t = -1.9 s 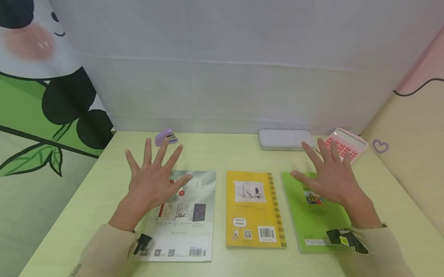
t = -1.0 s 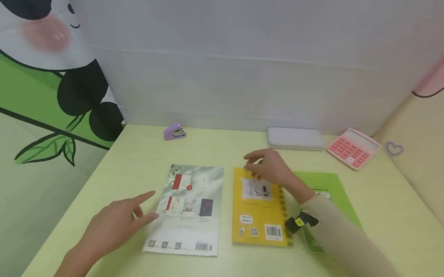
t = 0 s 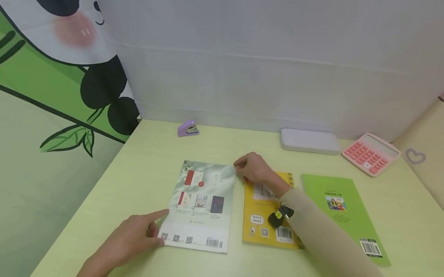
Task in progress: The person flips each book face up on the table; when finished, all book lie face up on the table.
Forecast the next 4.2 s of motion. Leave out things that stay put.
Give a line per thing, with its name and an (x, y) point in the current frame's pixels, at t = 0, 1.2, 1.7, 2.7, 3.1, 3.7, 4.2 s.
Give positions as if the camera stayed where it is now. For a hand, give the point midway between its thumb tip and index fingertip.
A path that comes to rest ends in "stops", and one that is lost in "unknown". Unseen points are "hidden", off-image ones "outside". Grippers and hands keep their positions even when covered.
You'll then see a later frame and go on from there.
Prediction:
white magazine: (201, 204) (200, 205) (200, 204) (198, 203) (198, 201) (195, 205) (196, 195)
right hand: (229, 168) (228, 165) (228, 167) (229, 167) (229, 165) (225, 165) (225, 157)

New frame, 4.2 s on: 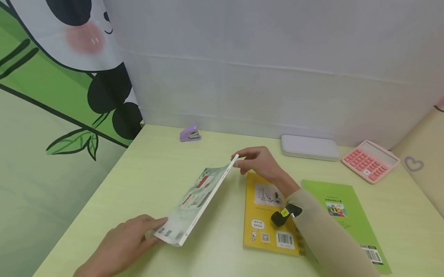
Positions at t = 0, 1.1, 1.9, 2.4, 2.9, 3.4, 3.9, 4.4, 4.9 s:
white magazine: (198, 199) (196, 176) (201, 178) (208, 182) (212, 187) (218, 197) (218, 200) stops
left hand: (160, 229) (154, 213) (149, 191) (156, 194) (161, 197) (168, 206) (170, 212) stops
right hand: (227, 161) (233, 144) (242, 136) (249, 140) (251, 150) (247, 159) (243, 163) (240, 165) (240, 166)

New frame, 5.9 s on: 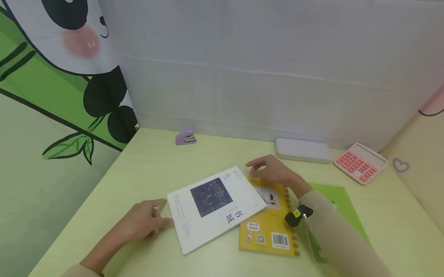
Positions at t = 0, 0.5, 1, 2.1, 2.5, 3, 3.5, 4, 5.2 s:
white magazine: (216, 207) (216, 207) (215, 206) (210, 208) (206, 210) (201, 210) (203, 208) (202, 207) (202, 191)
left hand: (162, 209) (164, 194) (167, 195) (165, 206) (164, 215) (161, 224) (163, 225) (163, 225) (165, 208)
right hand: (243, 170) (255, 189) (255, 202) (249, 191) (242, 184) (231, 177) (230, 173) (230, 177) (224, 174)

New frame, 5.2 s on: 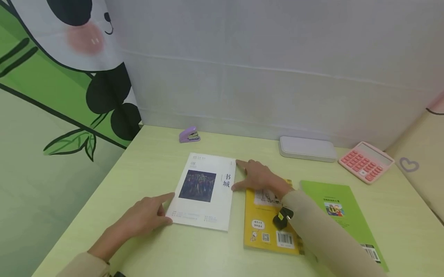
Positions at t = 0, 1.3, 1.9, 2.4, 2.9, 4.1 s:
white magazine: (205, 189) (203, 182) (203, 179) stops
left hand: (167, 206) (167, 197) (166, 195) (166, 194) (174, 190) (242, 220)
right hand: (228, 173) (225, 168) (225, 166) (225, 166) (242, 156) (284, 182)

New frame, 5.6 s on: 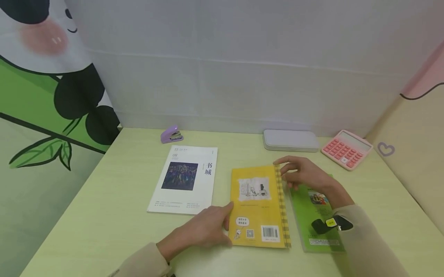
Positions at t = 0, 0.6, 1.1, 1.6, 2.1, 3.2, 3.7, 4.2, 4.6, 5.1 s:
yellow book: (259, 205) (259, 205) (256, 206) (255, 201) (254, 200) (241, 181) (235, 180) (231, 182) (230, 183) (230, 187)
left hand: (227, 231) (226, 232) (227, 226) (227, 225) (225, 227) (206, 203) (193, 183) (190, 184) (190, 186) (190, 191)
right hand: (272, 170) (270, 172) (272, 171) (272, 168) (271, 165) (269, 152) (263, 155) (258, 160) (256, 165) (254, 169)

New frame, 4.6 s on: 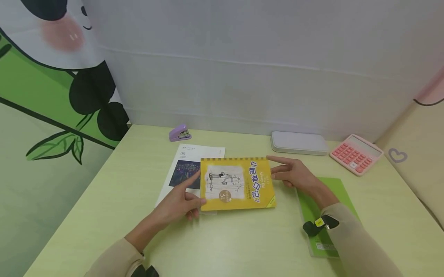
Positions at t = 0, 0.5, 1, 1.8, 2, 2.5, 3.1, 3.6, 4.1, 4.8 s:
left hand: (197, 184) (197, 189) (197, 192) (195, 192) (193, 187) (193, 170) (197, 172) (196, 175) (195, 181) (205, 193)
right hand: (263, 166) (261, 170) (259, 172) (260, 172) (263, 171) (266, 190) (263, 198) (265, 192) (269, 184) (264, 172)

